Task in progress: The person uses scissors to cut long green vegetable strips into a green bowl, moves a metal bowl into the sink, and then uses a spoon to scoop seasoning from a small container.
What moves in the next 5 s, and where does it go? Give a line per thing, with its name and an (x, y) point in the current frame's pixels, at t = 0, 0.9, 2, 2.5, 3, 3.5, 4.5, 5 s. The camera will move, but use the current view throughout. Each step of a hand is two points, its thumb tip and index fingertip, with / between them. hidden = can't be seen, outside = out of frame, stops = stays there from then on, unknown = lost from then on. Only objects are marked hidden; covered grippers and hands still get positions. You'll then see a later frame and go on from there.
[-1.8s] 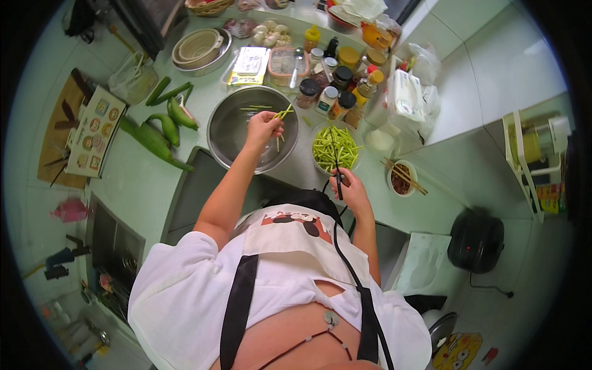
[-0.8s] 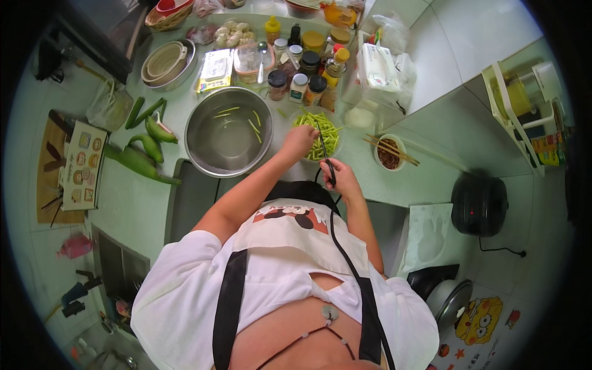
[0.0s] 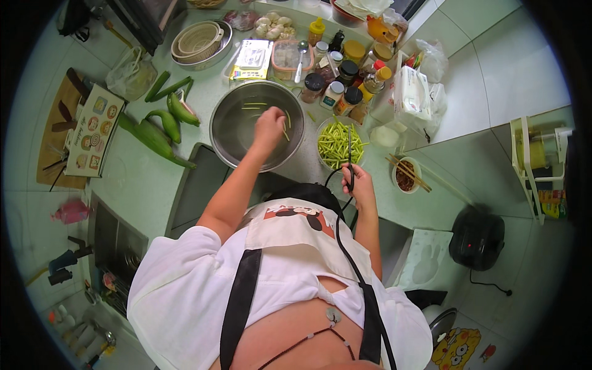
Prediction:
black scissors: (351, 161) (352, 162) (362, 161) (351, 159) (352, 162) (356, 165) (365, 171) (374, 169)
bunch of green vegetable strips: (253, 105) (253, 105) (253, 105) (256, 115) (288, 128) (280, 123) hidden hidden
left hand: (285, 117)/(283, 116) (295, 122)/(290, 123) (324, 126)/(326, 115) (251, 122)/(251, 119) (288, 138)/(285, 133) (278, 131)/(278, 128) (328, 148)/(333, 134) (309, 145)/(310, 136)
right hand: (344, 167)/(343, 167) (345, 170)/(344, 168) (354, 165)/(353, 163) (343, 166)/(344, 163) (343, 170)/(344, 167) (348, 173)/(350, 168) (358, 181)/(366, 171) (368, 183)/(374, 173)

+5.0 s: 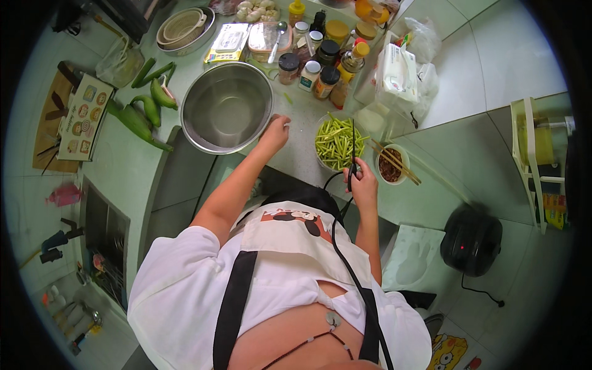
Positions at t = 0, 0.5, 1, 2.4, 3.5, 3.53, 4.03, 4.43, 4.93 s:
black scissors: (353, 155) (350, 148) (355, 151) (292, 133) (263, 101) (269, 102) (289, 93) (265, 104) (171, 134)
large metal bowl: (227, 107) (227, 107) (227, 107) (227, 107) (229, 107) (231, 108) (235, 107) (213, 127) (146, 176)
left hand: (286, 128)/(289, 120) (287, 123)/(288, 120) (283, 104)/(284, 98) (236, 131)/(235, 128) (209, 126)/(203, 130) (208, 124)/(202, 128) (211, 137)/(210, 137) (195, 164)/(195, 163) (148, 216)/(149, 214)
right hand: (345, 170)/(354, 160) (344, 163)/(352, 153) (349, 165)/(357, 156) (304, 153)/(307, 131) (273, 116)/(277, 101) (277, 114)/(282, 100) (286, 105)/(291, 97) (264, 120)/(268, 106) (178, 154)/(179, 137)

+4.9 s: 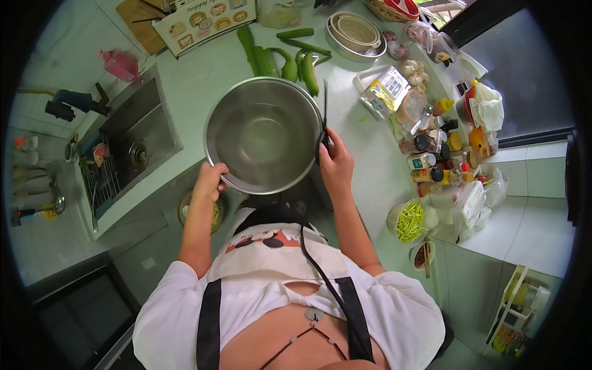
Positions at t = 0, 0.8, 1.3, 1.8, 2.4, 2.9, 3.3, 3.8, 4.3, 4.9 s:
black scissors: (325, 125) (175, 107) (171, 111) (181, 109) (185, 114) (210, 119) (238, 114) (252, 106) (258, 107) (258, 107)
large metal bowl: (264, 135) (153, 129) (157, 126) (126, 140) (149, 127) (142, 114) (170, 82) (186, 97) (195, 83) (195, 83)
left hand: (224, 168)/(225, 167) (149, 161)/(150, 160) (162, 162)/(163, 164) (149, 148)/(153, 135) (154, 153)/(156, 153) (147, 144)/(149, 145) (161, 112)/(164, 115) (175, 128)/(176, 130) (191, 134)/(196, 135) (297, 118)/(300, 115)
right hand: (320, 148)/(327, 133) (183, 114)/(189, 100) (181, 120)/(189, 108) (192, 120)/(199, 106) (198, 127)/(202, 114) (223, 134)/(225, 119) (241, 135)/(251, 122) (251, 126)/(256, 121) (305, 126)/(307, 125) (362, 126)/(364, 130)

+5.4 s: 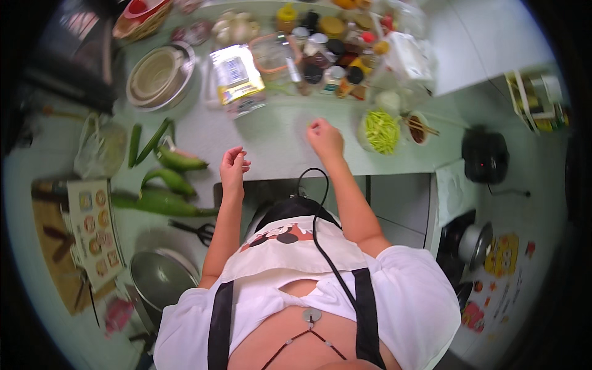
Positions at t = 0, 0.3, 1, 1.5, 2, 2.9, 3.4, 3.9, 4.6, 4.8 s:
plastic bowl of cut green vegetables: (380, 130) (380, 130) (349, 136) (307, 127) stops
white-handled spoon: (291, 63) (291, 63) (291, 63) (291, 63) (286, 48) (349, 85) (336, 73) (351, 70) (281, 57) (281, 57)
clear container lid with orange rim: (274, 53) (274, 53) (274, 53) (274, 53) (274, 53) (277, 42) (275, 25) (276, 40) (277, 53) (277, 53)
left hand: (242, 153)/(243, 149) (321, 138)/(321, 135) (324, 127)/(322, 121) (269, 122)/(266, 117) (270, 81)/(269, 69) (270, 55)/(273, 50) (264, 28)/(262, 23) (269, 54)/(268, 49) (251, 119)/(251, 115) (264, 166)/(263, 162)
right hand: (314, 129)/(317, 129) (399, 138)/(402, 139) (374, 135)/(372, 133) (323, 96)/(326, 90) (297, 71)/(298, 61) (363, 93)/(365, 92) (353, 84)/(357, 82) (358, 83)/(359, 78) (310, 85)/(309, 74) (356, 118)/(350, 112)

